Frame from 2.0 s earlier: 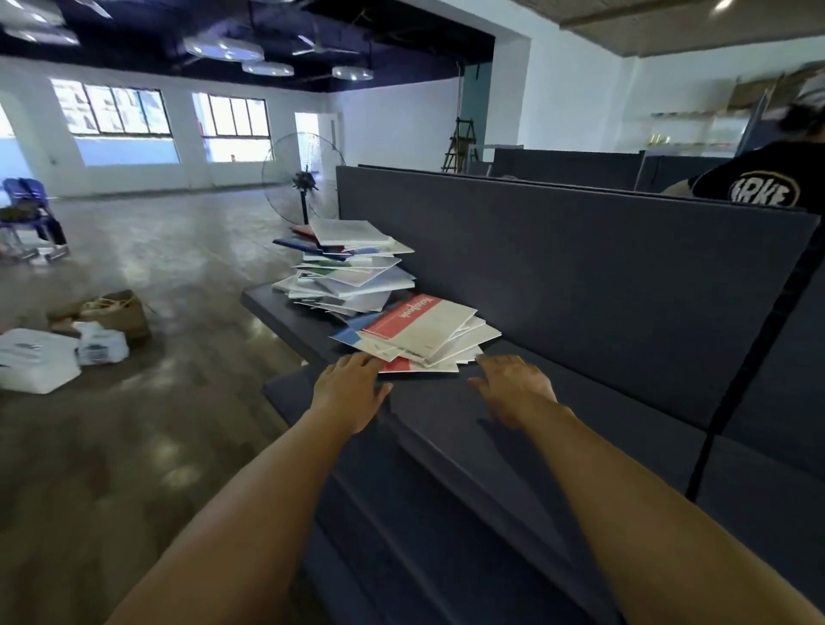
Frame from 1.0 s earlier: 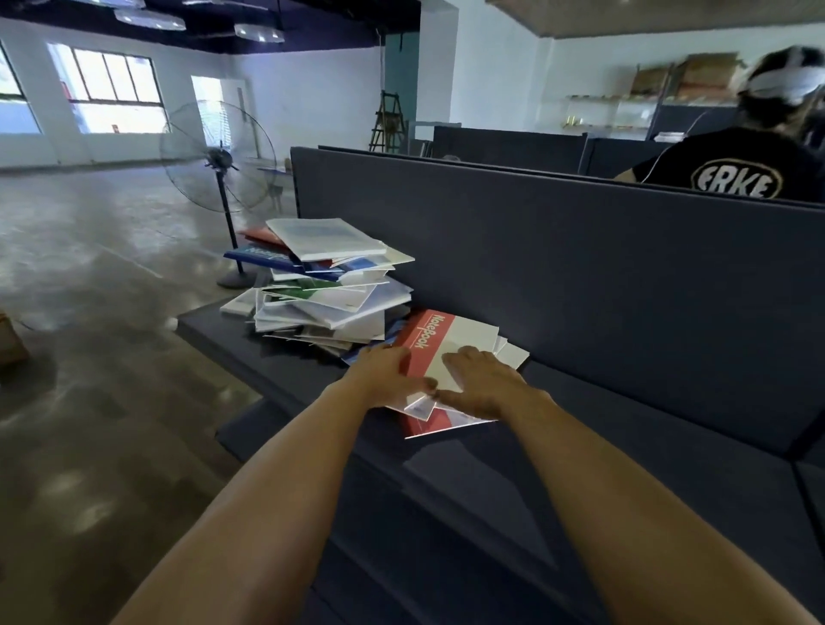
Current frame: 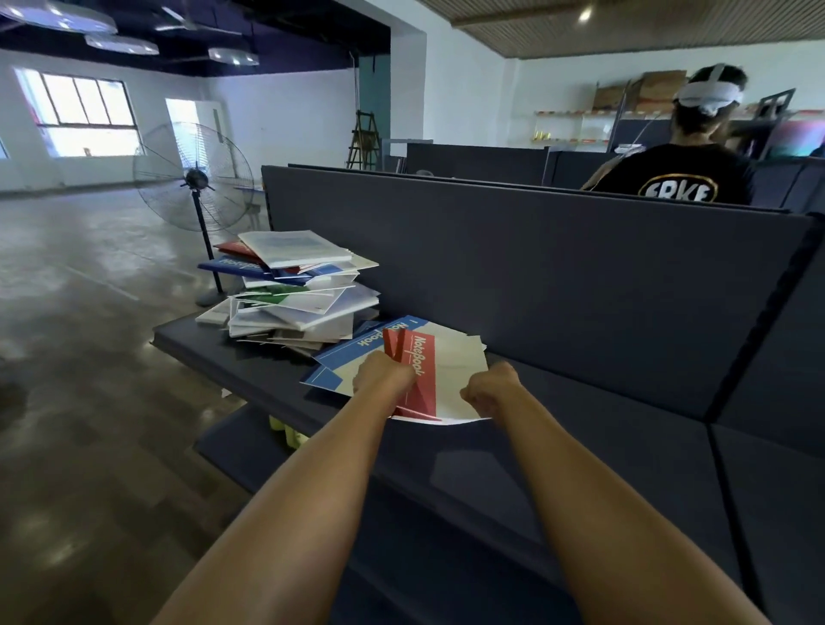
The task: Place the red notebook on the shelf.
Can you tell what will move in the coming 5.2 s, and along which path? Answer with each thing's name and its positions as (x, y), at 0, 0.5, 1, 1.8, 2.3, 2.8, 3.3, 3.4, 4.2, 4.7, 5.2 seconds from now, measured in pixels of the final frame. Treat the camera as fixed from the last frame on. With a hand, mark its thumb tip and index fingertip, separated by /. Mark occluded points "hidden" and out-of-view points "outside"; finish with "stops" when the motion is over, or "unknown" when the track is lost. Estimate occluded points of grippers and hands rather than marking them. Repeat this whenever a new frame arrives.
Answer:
bunch of red and cream notebooks: (438, 375) (506, 399) (640, 463) outside outside outside outside outside outside outside outside
left hand: (409, 370)/(393, 366) (459, 382)/(442, 370) (588, 429)/(575, 418) outside outside outside outside outside outside outside outside
right hand: (464, 397)/(477, 384) (541, 394)/(567, 397) (692, 478)/(726, 477) outside unknown

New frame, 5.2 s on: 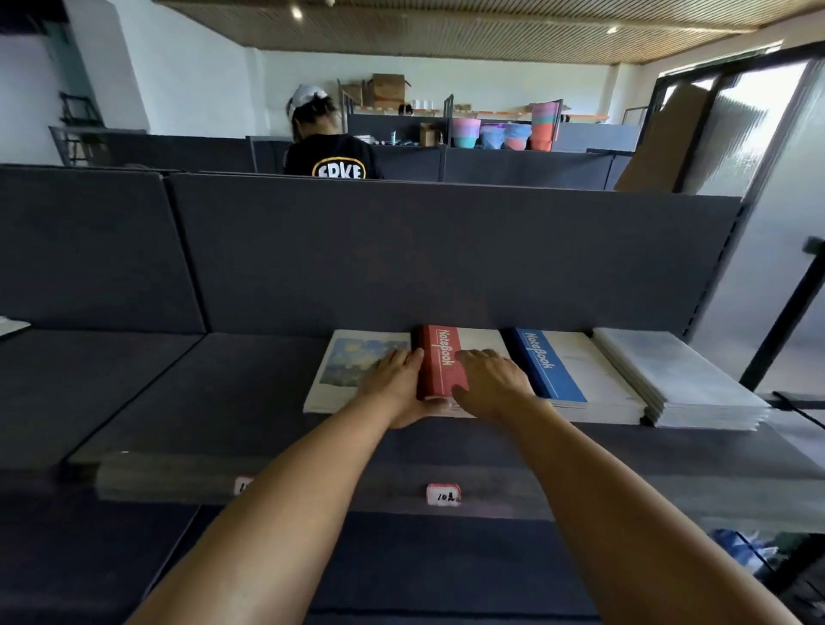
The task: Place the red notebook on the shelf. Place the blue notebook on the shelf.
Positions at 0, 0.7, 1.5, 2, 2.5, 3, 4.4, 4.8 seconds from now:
small blue and cream notebooks: hidden outside outside outside outside outside (121, 355) (221, 404)
left hand: (445, 399)/(417, 343) (148, 424)/(130, 415) outside outside outside outside (38, 387)/(76, 348) (147, 412)/(188, 380)
right hand: (450, 384)/(455, 351) (199, 418)/(224, 385) outside outside outside outside (108, 378)/(97, 322) (198, 429)/(213, 367)

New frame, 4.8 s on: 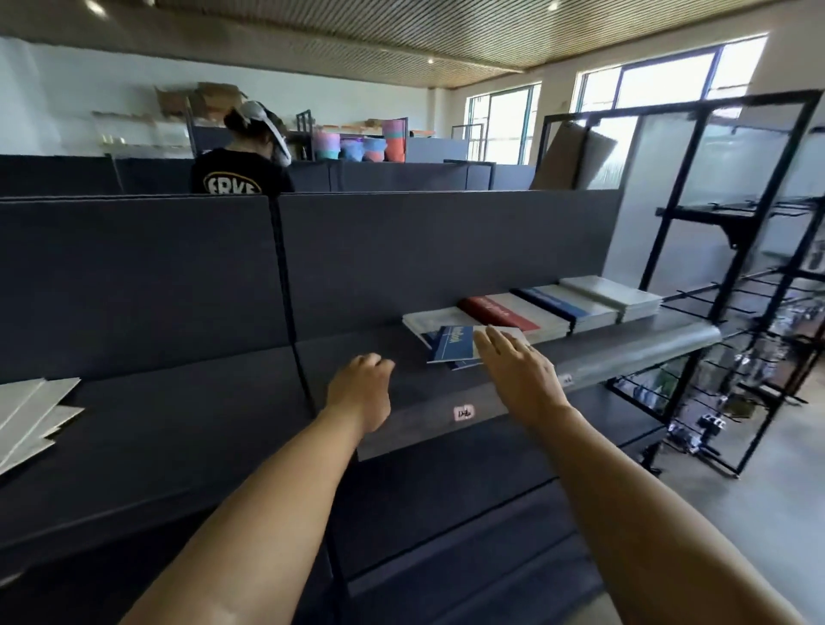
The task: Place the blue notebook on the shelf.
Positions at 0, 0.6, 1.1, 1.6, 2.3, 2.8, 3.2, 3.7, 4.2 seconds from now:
small blue and cream notebooks: (476, 344) (647, 342) (637, 306) (603, 299) (595, 304) (586, 299) (576, 297) (583, 297) (583, 297)
left hand: (376, 384)/(386, 356) (566, 379)/(568, 355) (613, 339)/(589, 303) (625, 319)/(571, 294) (599, 327)/(566, 306) (594, 322)/(567, 304) (575, 318)/(552, 303) (581, 317)/(553, 304) (552, 358)/(520, 351)
right hand: (494, 353)/(475, 318) (695, 380)/(673, 347) (671, 319)/(649, 295) (617, 313)/(606, 286) (614, 323)/(592, 312) (606, 319)/(582, 307) (589, 319)/(572, 306) (589, 316)/(575, 301) (562, 345)/(541, 335)

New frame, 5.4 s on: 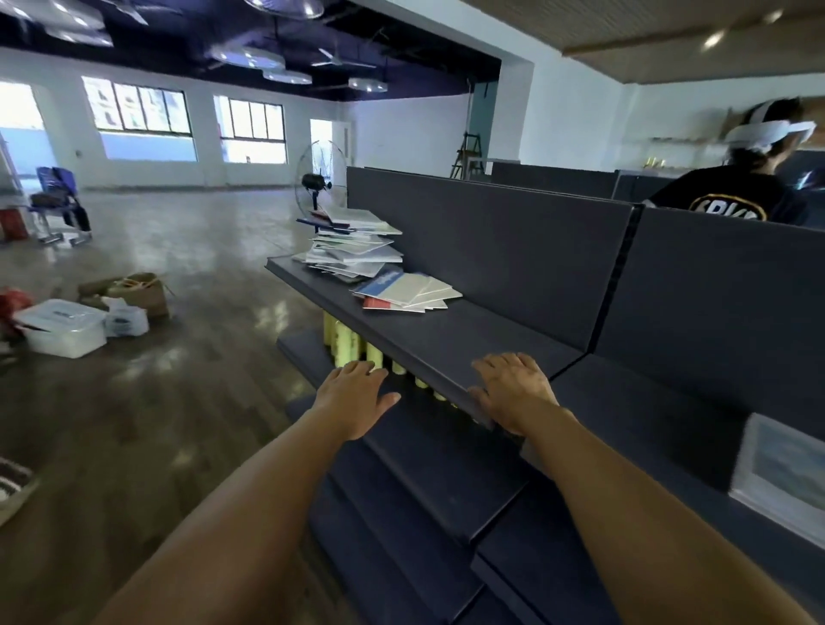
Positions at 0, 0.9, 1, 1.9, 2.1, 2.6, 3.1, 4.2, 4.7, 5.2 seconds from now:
bunch of blue and tan notebooks: (406, 287) (406, 287) (406, 287) (404, 280) (404, 281) (408, 281) (445, 300) outside outside outside
left hand: (397, 390)/(384, 363) (353, 304)/(352, 284) (357, 300)/(356, 281) (363, 284)/(362, 274) (363, 285)/(362, 274) (369, 286)/(371, 276) (404, 301)/(410, 293) (699, 583)/(707, 540) outside outside
right hand: (469, 382)/(474, 358) (390, 301)/(402, 295) (386, 301)/(399, 294) (380, 290)/(388, 289) (382, 292)/(385, 280) (408, 291)/(401, 269) (445, 316)/(439, 284) outside outside outside

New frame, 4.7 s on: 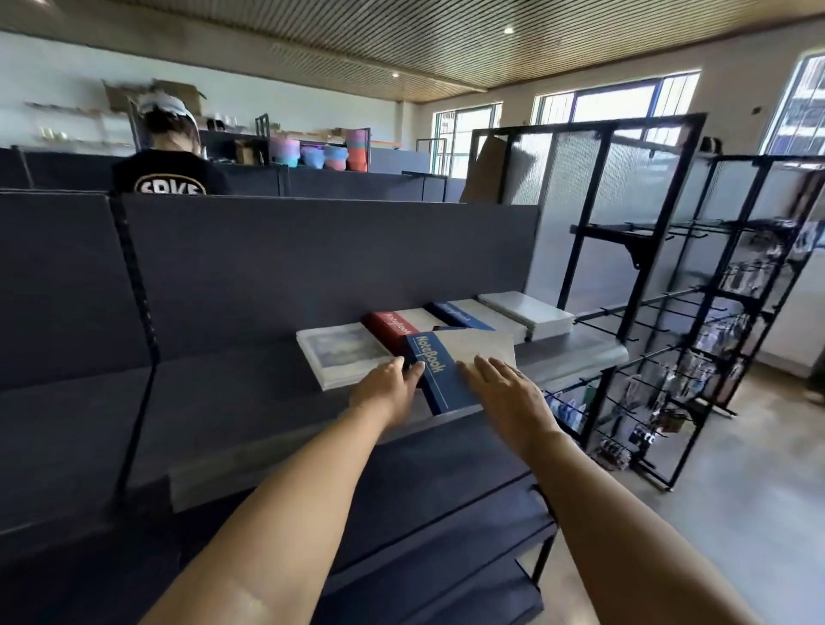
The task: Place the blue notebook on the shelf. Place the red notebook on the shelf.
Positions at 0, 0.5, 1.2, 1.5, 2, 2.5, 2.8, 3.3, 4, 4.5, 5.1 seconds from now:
bunch of blue and tan notebooks: (462, 363) (489, 344) (509, 306) (515, 296) (511, 317) (493, 309) (485, 317) stops
left hand: (419, 359)/(401, 355) (459, 324)/(437, 346) (495, 309)/(488, 299) (497, 310)/(491, 292) (505, 338)/(494, 316) (501, 320)/(477, 299) (498, 333)/(477, 316) (483, 339)/(472, 320) (453, 346)/(428, 352) (330, 437)/(287, 452) outside
right hand: (498, 413)/(475, 370) (523, 365)/(503, 345) (546, 302)/(552, 298) (534, 307)/(542, 296) (535, 336)/(528, 328) (526, 312)/(527, 306) (515, 316)/(516, 312) (501, 315)/(503, 308) (467, 331)/(463, 329) (377, 406)/(366, 399) (137, 530)/(138, 509)

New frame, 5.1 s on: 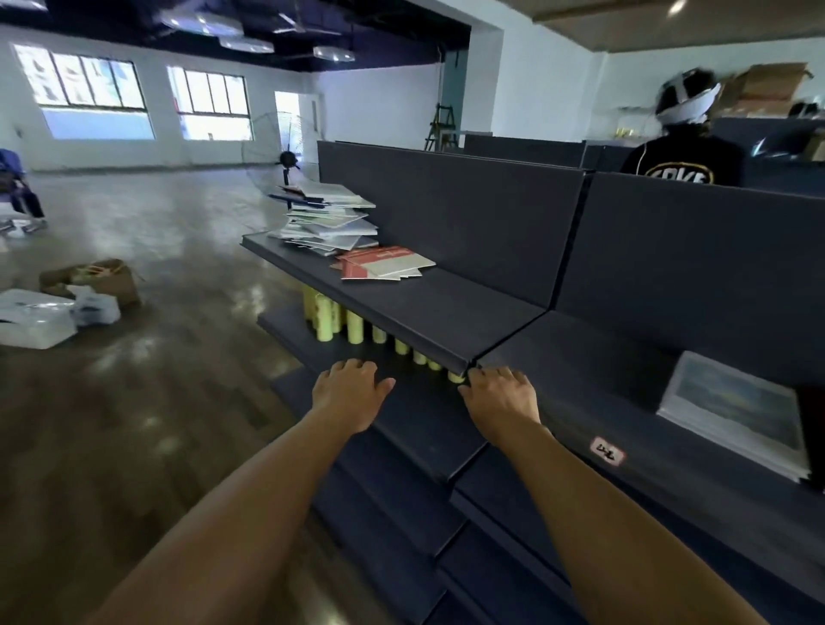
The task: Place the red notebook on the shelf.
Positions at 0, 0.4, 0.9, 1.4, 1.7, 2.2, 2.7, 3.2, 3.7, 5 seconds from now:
small red and cream notebook: (392, 262) (392, 262) (392, 262) (392, 262) (392, 262) (394, 257) (397, 258) (432, 261) (535, 313) outside
left hand: (389, 375)/(371, 365) (367, 313)/(353, 311) (354, 280)/(340, 277) (344, 260)/(339, 259) (343, 260)/(340, 259) (351, 261)/(348, 259) (361, 265)/(357, 262) (392, 274)/(393, 269) (482, 318)/(491, 308) (781, 450)/outside
right hand: (461, 381)/(471, 375) (432, 312)/(442, 306) (393, 282)/(405, 278) (364, 269)/(381, 265) (359, 270)/(382, 257) (383, 267)/(384, 255) (402, 272)/(392, 250) (439, 279)/(426, 250) (537, 340)/(530, 295) outside

